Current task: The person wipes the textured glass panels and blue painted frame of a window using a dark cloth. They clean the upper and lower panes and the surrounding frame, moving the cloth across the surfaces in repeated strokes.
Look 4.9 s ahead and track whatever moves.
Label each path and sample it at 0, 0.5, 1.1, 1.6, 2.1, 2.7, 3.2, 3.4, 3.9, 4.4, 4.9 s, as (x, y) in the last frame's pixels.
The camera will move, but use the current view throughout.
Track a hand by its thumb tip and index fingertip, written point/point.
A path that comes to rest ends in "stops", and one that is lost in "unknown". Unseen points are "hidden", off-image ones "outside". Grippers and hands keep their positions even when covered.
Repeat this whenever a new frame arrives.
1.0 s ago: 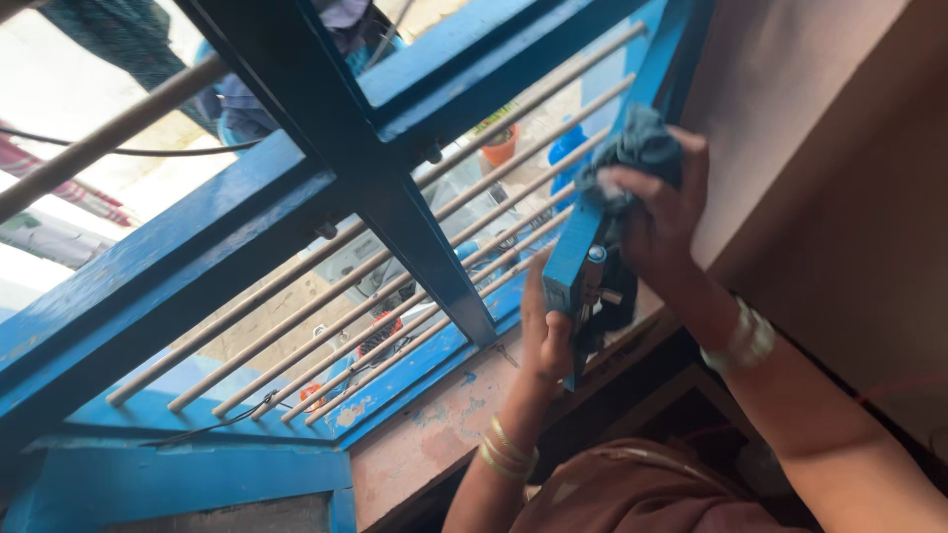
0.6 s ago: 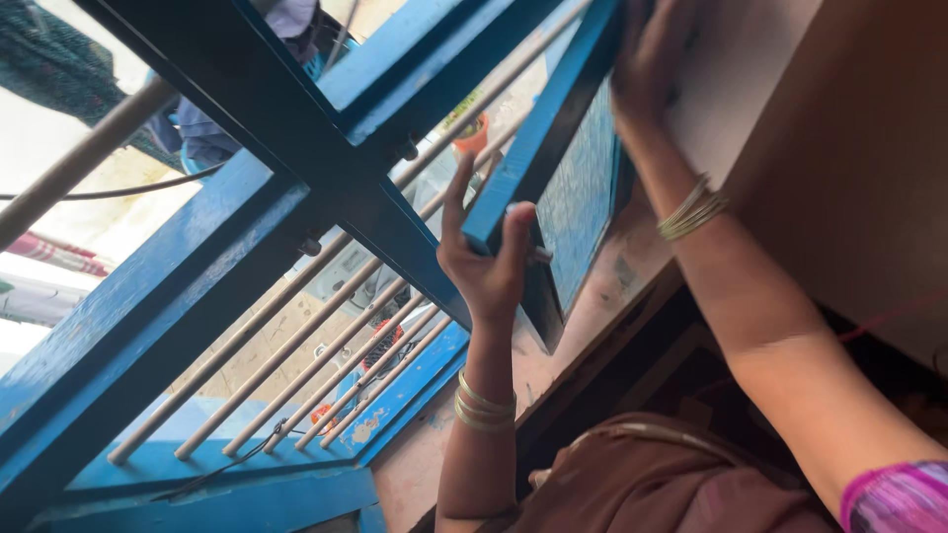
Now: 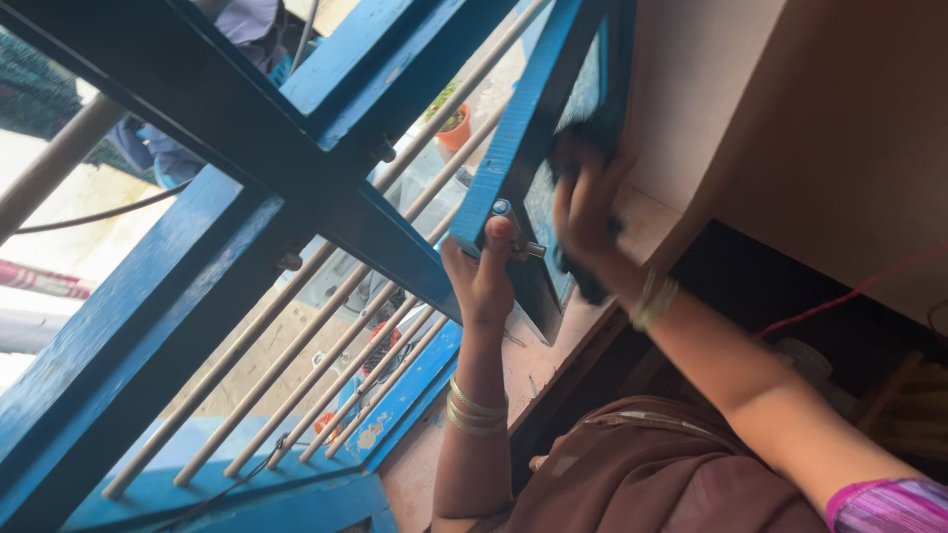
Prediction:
dark teal cloth: (581, 185) (624, 155) (582, 201) (604, 197) (556, 250) (553, 262) (574, 320) (571, 328) (680, 181) (635, 250) (675, 241)
blue window shutter with textured glass: (560, 166) (559, 186) (561, 197) (554, 209) (552, 208) (529, 223) (536, 242) (536, 237) (549, 239) (567, 230) (562, 225)
left hand: (500, 225)/(513, 231) (480, 253)/(492, 252) (469, 264)/(490, 260) (459, 254)/(475, 249) (462, 264)/(483, 271) (467, 266)/(486, 260) (460, 259)/(479, 264) stops
right hand: (569, 186)/(576, 153) (616, 151)/(634, 134) (589, 178)/(598, 163) (622, 130)/(637, 106) (541, 265)/(539, 247) (545, 287)/(545, 273) (547, 352)/(537, 355) (577, 318)/(574, 317) (635, 197)/(650, 154) (623, 241)/(650, 233) (665, 226)/(681, 181)

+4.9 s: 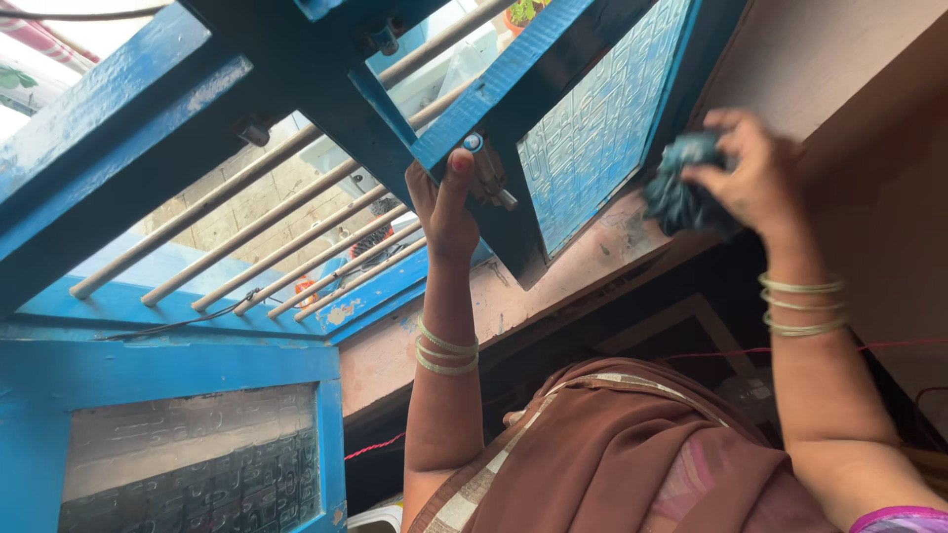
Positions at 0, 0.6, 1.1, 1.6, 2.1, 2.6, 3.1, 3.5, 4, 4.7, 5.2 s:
dark teal cloth: (690, 185) (656, 116) (650, 143) (625, 203) (556, 284) (671, 271) outside (818, 231) outside (838, 221) outside
blue window shutter with textured glass: (581, 133) (586, 134) (572, 156) (575, 156) (594, 154) (819, 108) outside outside outside outside outside
left hand: (459, 157)/(475, 170) (456, 186)/(463, 178) (420, 221)/(419, 193) (440, 192)/(438, 173) (516, 157)/(528, 165) (868, 251)/(778, 132) outside outside outside outside outside
right hand: (684, 167)/(713, 119) (701, 15)/outside (674, 98)/(712, 58) (658, 157)/(675, 146) (588, 236)/(553, 236) (678, 284)/(645, 269) outside (834, 207)/(884, 203) outside (840, 199)/(871, 192) outside

